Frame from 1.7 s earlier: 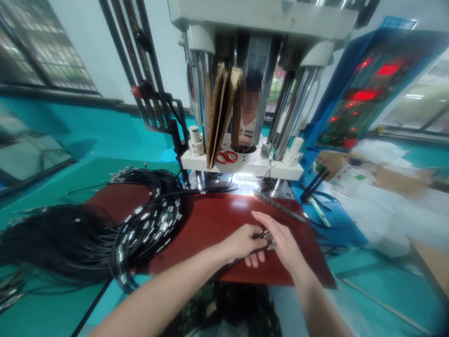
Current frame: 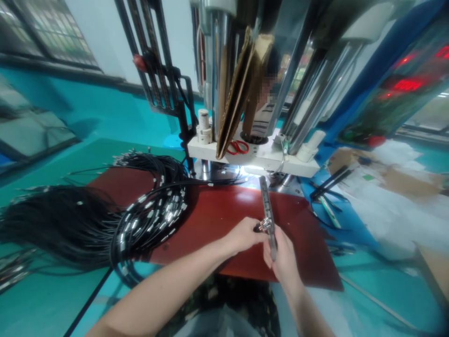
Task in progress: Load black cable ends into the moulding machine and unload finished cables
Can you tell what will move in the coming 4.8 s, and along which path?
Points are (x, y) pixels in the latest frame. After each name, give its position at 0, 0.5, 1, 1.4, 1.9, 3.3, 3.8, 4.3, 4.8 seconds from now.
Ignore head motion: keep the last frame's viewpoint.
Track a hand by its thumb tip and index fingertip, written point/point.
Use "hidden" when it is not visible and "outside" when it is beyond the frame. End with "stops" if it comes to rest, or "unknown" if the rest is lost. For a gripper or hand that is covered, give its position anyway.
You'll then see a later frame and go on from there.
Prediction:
slotted metal jig bar: (268, 215) (267, 215) (271, 214) (267, 215) (265, 216) (264, 215) (260, 214) stops
left hand: (268, 236)/(263, 238) (268, 232)/(264, 238) (273, 235)/(267, 234) (266, 236)/(261, 238) (265, 229)/(259, 226) (258, 220)/(255, 228) (257, 213)/(253, 221) (257, 213)/(247, 216) (247, 200)/(244, 208)
right hand: (276, 228)/(270, 238) (273, 230)/(264, 223) (277, 230)/(271, 219) (273, 232)/(268, 221) (270, 231)/(266, 220) (270, 232)/(266, 222) (266, 232)/(263, 222) stops

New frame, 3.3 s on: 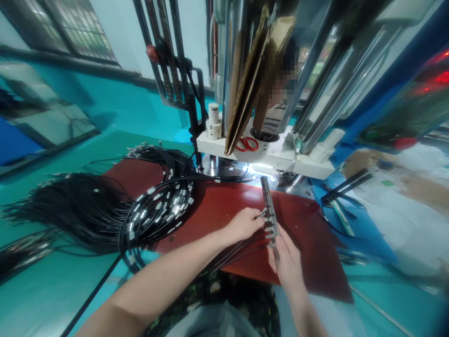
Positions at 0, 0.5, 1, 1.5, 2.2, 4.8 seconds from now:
slotted metal jig bar: (270, 215) (266, 214) (267, 215) (264, 214) (261, 212) (255, 198)
black cable bundle with metal plugs: (207, 180) (207, 180) (207, 180) (207, 180) (207, 180) (234, 177)
left hand: (264, 220)/(261, 228) (263, 213)/(259, 221) (263, 213)/(253, 215) (254, 199)/(250, 207) (255, 206)/(247, 209) (246, 186)/(243, 183)
right hand: (277, 234)/(273, 223) (272, 234)/(269, 223) (273, 235)/(269, 224) (272, 235)/(268, 225) (266, 235)/(264, 224) unknown

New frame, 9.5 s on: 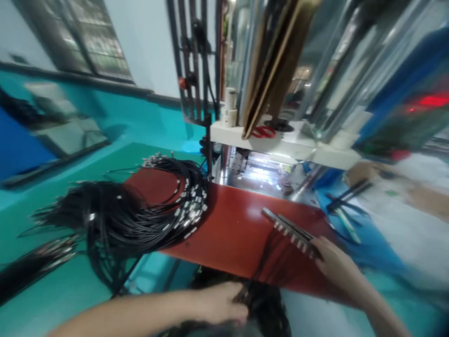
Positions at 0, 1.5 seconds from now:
black cable bundle with metal plugs: (270, 267) (261, 199)
left hand: (251, 320)/(246, 315) (261, 172)/(262, 176)

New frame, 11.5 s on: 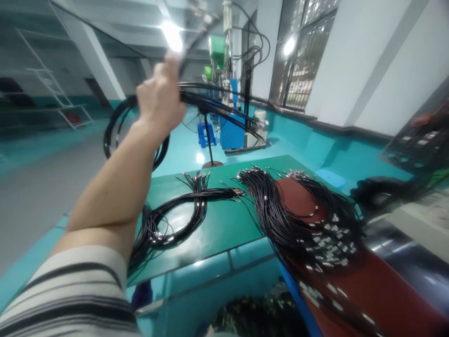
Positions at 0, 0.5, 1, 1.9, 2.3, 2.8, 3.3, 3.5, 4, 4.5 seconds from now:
black cable bundle with metal plugs: (167, 98) outside outside outside outside outside outside outside outside outside

